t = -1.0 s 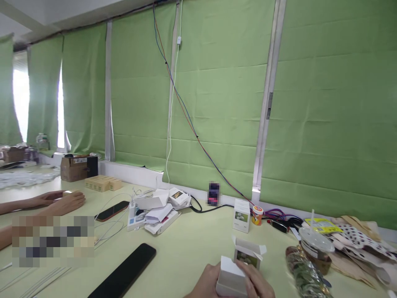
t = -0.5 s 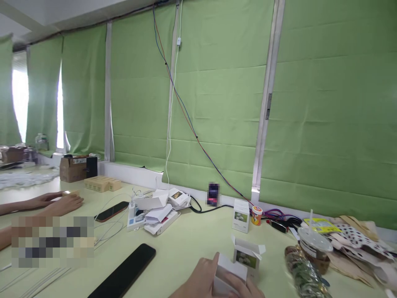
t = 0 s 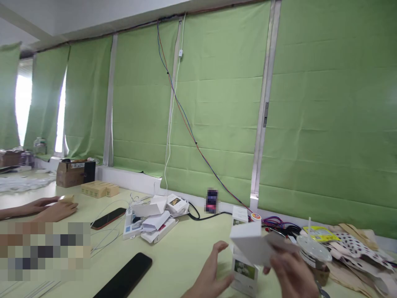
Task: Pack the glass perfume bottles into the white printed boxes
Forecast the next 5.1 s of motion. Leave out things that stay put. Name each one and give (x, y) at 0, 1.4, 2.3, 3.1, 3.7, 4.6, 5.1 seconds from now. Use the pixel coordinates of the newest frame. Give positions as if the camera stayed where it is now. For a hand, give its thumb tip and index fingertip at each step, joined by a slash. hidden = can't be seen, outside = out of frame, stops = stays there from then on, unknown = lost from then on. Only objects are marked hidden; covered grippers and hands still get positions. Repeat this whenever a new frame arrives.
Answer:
white cardboard insert: (253, 245) (246, 241) (241, 250) (240, 258) (238, 251) (242, 253) hidden
white printed perfume box: (244, 276) (241, 271) (241, 275) (242, 279) (241, 269) (242, 269) (241, 266)
left hand: (232, 276)/(227, 245) (233, 270)/(234, 257) (234, 270)/(240, 261) (229, 274)/(239, 269) (237, 255)/(238, 253) (233, 260)/(234, 238) (223, 256)/(220, 236)
right hand: (271, 258)/(267, 271) (252, 236)/(250, 245) (252, 253)/(241, 246) (248, 251)/(243, 259) (245, 246)/(239, 251) (255, 259)/(248, 246) (266, 265)/(264, 246)

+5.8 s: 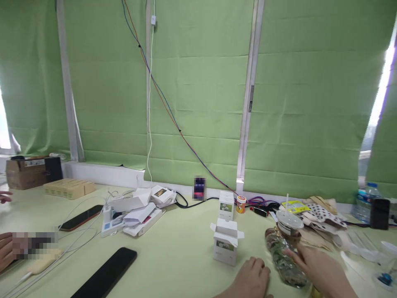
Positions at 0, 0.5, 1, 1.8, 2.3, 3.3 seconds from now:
round glass perfume bottle: (293, 274) (293, 274) (285, 279) (270, 288) (265, 289) (255, 291)
left hand: outside/(268, 278) outside/(270, 272) (278, 269)/(277, 254) (259, 289)/(258, 282) (265, 295)/(258, 290) outside/(252, 285)

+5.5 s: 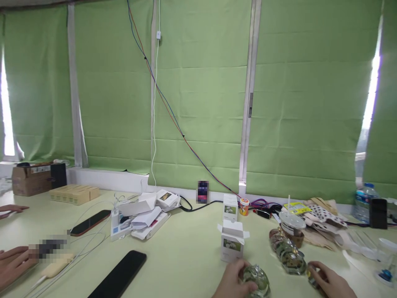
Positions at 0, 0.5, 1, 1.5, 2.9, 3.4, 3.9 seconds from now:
round glass perfume bottle: (254, 281) (250, 277) (247, 270) (247, 271) (248, 272) (251, 281) (245, 274)
gold bottle cap: (312, 276) (310, 268) stops
small silver spray nozzle: hidden hidden hidden hidden (287, 278) (274, 273) (263, 269)
left hand: (254, 291)/(253, 275) (249, 284)/(250, 269) (248, 277)/(247, 259) (248, 276)/(248, 261) (252, 271)/(246, 258) (257, 281)/(247, 262) (247, 263)/(247, 257)

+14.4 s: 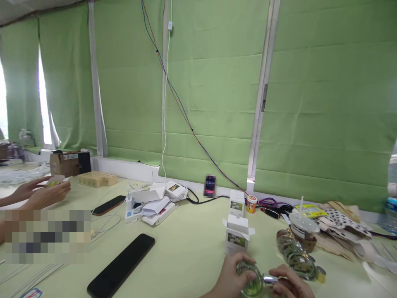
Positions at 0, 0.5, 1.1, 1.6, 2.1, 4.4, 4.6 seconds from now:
white printed perfume box: (237, 237) (237, 237) (237, 237) (238, 240) (241, 240) (261, 282) (262, 281)
round glass perfume bottle: (250, 280) (256, 282) (263, 285) (262, 288) (262, 288) hidden hidden
left hand: (257, 275)/(254, 265) (258, 276)/(256, 266) (225, 233)/(224, 231) (233, 247)/(223, 218) (233, 246)/(234, 233) (258, 268)/(262, 256) (257, 266)/(261, 254)

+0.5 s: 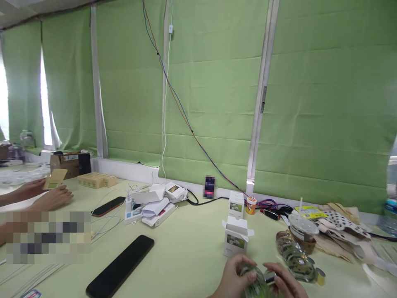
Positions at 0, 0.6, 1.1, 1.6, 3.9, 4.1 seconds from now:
white printed perfume box: (236, 239) (236, 239) (237, 241) (240, 242) (260, 284) (261, 282)
round glass perfume bottle: (256, 283) (262, 287) (261, 290) (261, 290) hidden hidden
left hand: (257, 277)/(255, 268) (225, 234)/(223, 232) (233, 248)/(222, 220) (232, 247)/(233, 234) (257, 269)/(261, 257) (257, 268)/(260, 256)

